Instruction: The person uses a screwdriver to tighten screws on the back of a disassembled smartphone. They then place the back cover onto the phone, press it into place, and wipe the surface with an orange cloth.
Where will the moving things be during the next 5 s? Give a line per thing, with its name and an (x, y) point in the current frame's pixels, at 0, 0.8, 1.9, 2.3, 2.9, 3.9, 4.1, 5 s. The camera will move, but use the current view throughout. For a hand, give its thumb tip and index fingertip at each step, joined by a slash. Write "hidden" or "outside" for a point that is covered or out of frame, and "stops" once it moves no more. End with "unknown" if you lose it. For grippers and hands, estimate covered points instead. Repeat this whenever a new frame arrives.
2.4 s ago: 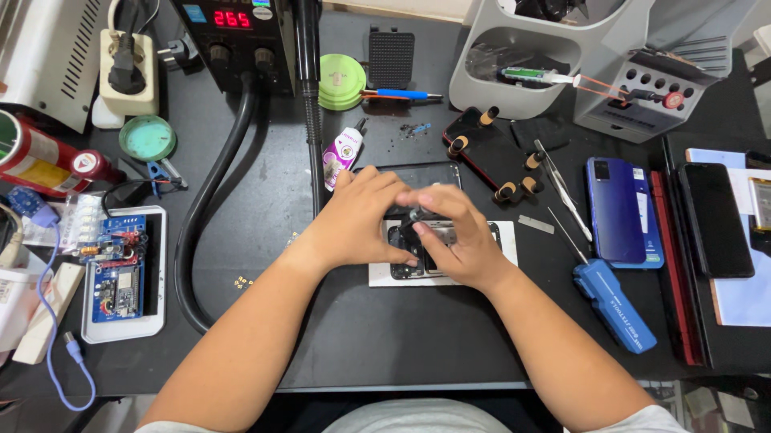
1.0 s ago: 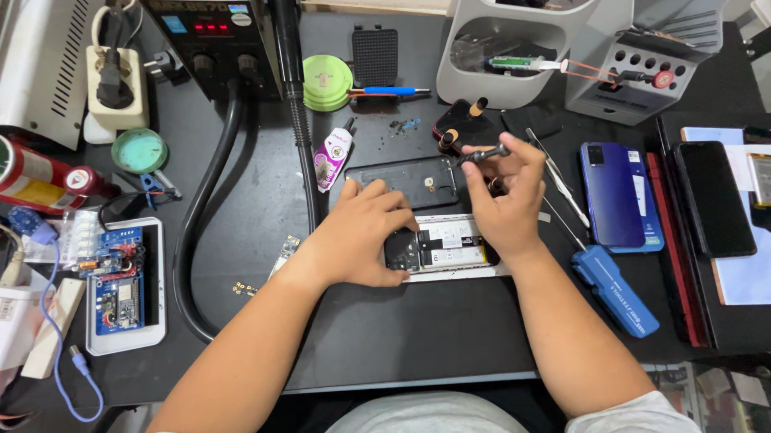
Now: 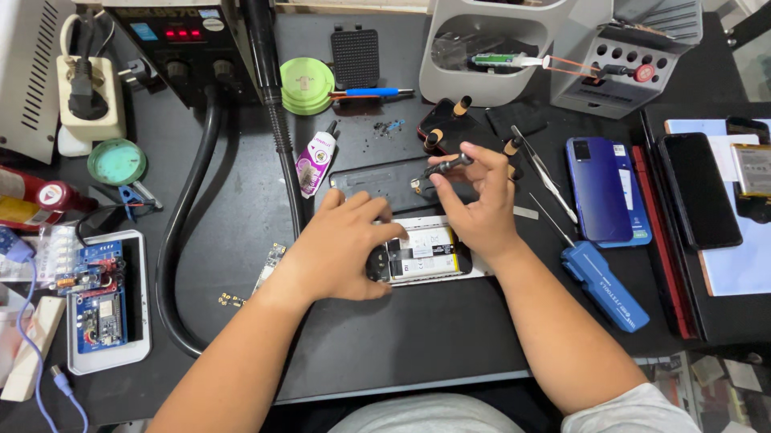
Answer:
precision screwdriver with dark grip: (446, 166) (431, 172) (435, 178) (429, 187) (427, 193) (512, 187) (499, 186) (483, 187)
opened smartphone with exposed battery: (419, 255) (412, 255) (412, 255) (412, 255) (412, 255) (405, 248) stops
left hand: (383, 293)/(397, 245) (377, 209)/(371, 190) (387, 209)/(384, 206) (386, 211)/(384, 206) (389, 210)/(384, 208) (399, 281)/(423, 232) (394, 279)/(415, 233) (428, 306)/(454, 245)
right hand: (435, 179)/(463, 146) (425, 184)/(455, 150) (428, 192)/(459, 156) (425, 200)/(454, 166) (419, 205)/(449, 174) (500, 196)/(542, 171) (485, 197)/(521, 172) (469, 201)/(499, 174)

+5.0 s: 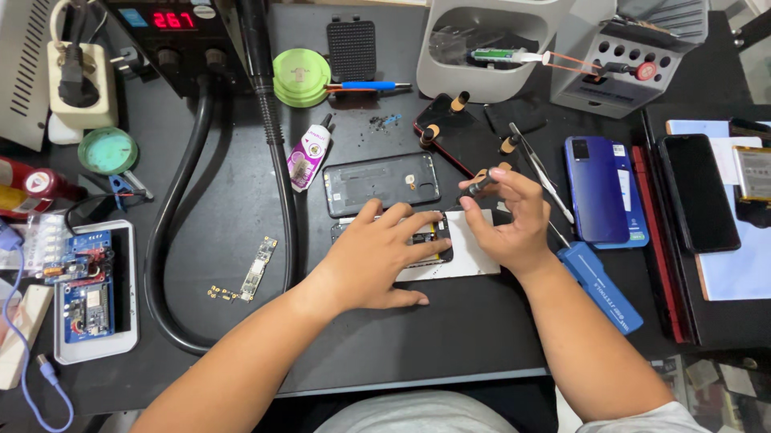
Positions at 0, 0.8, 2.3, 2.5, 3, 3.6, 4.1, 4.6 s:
precision screwdriver with dark grip: (479, 185) (471, 191) (473, 190) (471, 193) (465, 192) (463, 194) (471, 183) (463, 186)
left hand: (421, 304)/(448, 243) (426, 301)/(446, 246) (419, 305)/(441, 252) (418, 303)/(439, 254) (418, 301)/(442, 254) (419, 299)/(442, 254) (355, 190)/(350, 184) (370, 197)/(363, 193)
right hand: (466, 199)/(495, 172) (458, 203)/(481, 177) (456, 201)/(484, 176) (454, 204)/(484, 176) (452, 208)/(478, 180) (452, 206)/(471, 180) (460, 201)/(491, 171) (455, 201)/(482, 173)

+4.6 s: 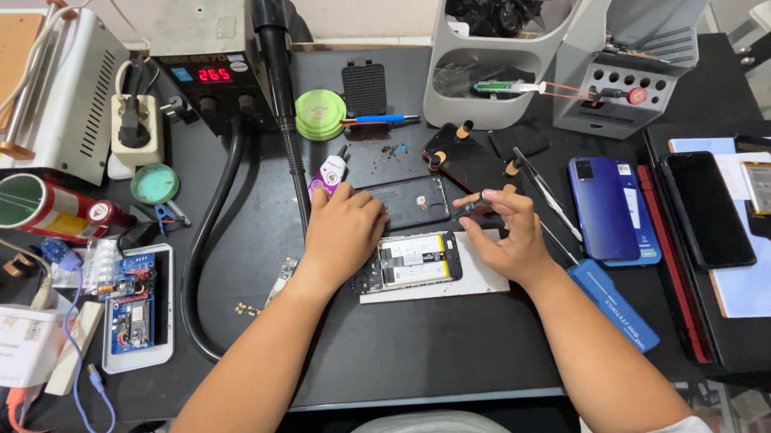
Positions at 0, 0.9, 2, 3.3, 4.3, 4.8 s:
precision screwdriver with dark grip: (471, 207) (472, 209) (476, 221) (484, 222) (458, 225) (459, 224)
left hand: (383, 220)/(377, 216) (389, 204)/(382, 202) (422, 245)/(418, 239) (420, 299)/(419, 228) (421, 297)/(418, 237) (421, 297)/(417, 237)
right hand: (465, 222)/(488, 194) (465, 222)/(490, 193) (468, 232)/(513, 208) (471, 232)/(501, 209) (465, 234)/(473, 213) (466, 229)/(475, 212)

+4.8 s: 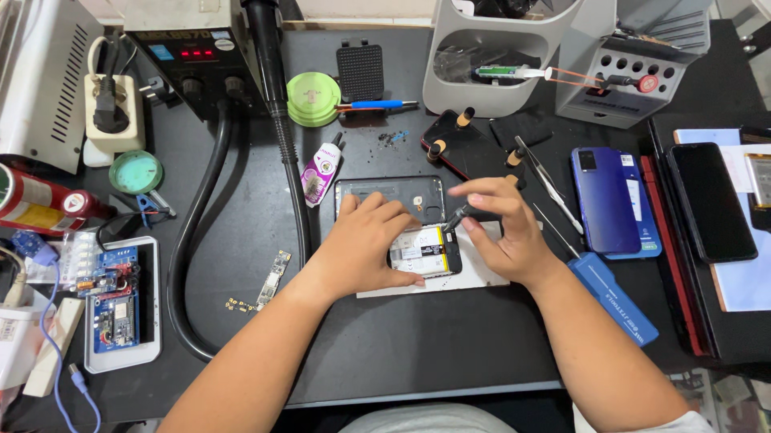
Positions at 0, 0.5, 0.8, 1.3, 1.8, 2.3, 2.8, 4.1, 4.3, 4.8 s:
left hand: (419, 290)/(414, 229) (418, 291)/(415, 231) (417, 291)/(414, 230) (418, 291)/(415, 230) (418, 291)/(415, 229) (418, 291)/(413, 230) (378, 217)/(376, 174) (416, 231)/(411, 229) (411, 223)/(409, 222) (420, 235)/(405, 231)
right hand: (465, 220)/(476, 204) (458, 226)/(467, 206) (450, 228)/(465, 204) (450, 225)/(472, 197) (449, 227)/(469, 199) (453, 229)/(467, 207) (454, 230)/(466, 205) (461, 220)/(502, 195) (468, 214)/(512, 191) (467, 218)/(511, 193)

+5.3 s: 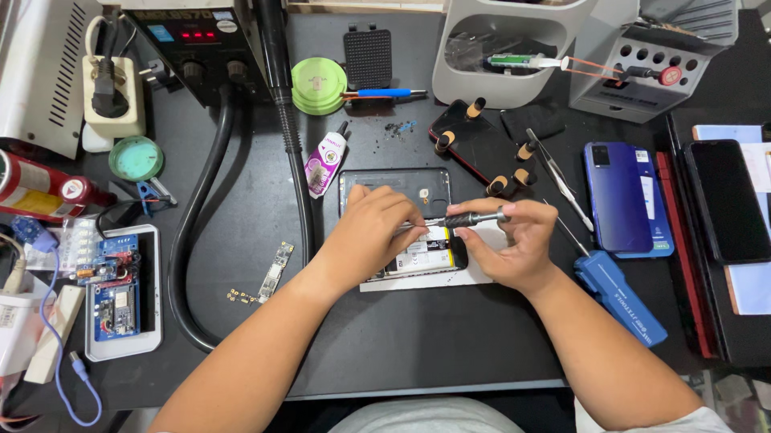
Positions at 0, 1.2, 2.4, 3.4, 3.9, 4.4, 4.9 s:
precision screwdriver with dark grip: (464, 220) (454, 228) (472, 222) (471, 220) (470, 223) (481, 217) (474, 219)
left hand: (423, 235)/(414, 227) (420, 232)/(411, 226) (422, 281)/(431, 238) (421, 279)/(430, 236) (449, 260)/(472, 210) (448, 242)/(448, 208) (417, 265)/(422, 214)
right hand: (461, 232)/(503, 212) (448, 241)/(488, 222) (465, 231)/(490, 204) (472, 228)/(485, 206) (465, 227)/(482, 208) (464, 220)/(488, 189) (453, 221)/(477, 194)

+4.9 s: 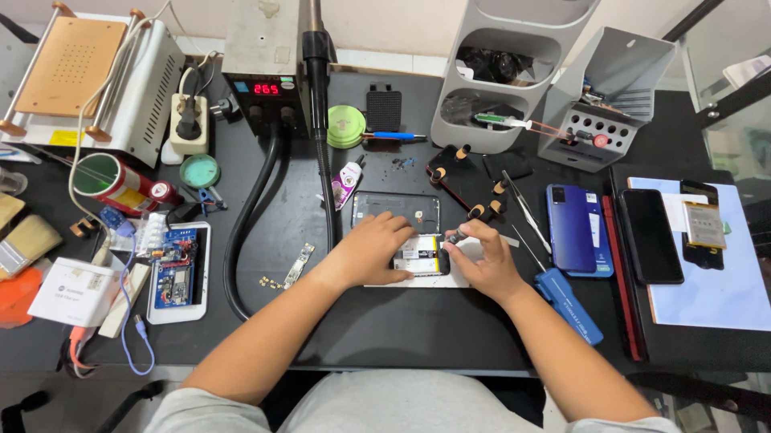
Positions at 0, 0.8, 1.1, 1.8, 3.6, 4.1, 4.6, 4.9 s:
left hand: (409, 277)/(416, 234) (406, 282)/(409, 241) (408, 283)/(409, 240) (409, 281)/(410, 240) (418, 261)/(414, 254) (419, 257)/(416, 248) (418, 259)/(414, 250) (406, 249)/(405, 241)
right hand: (440, 240)/(457, 218) (448, 249)/(468, 226) (445, 253)/(457, 234) (444, 257)/(453, 242) unknown

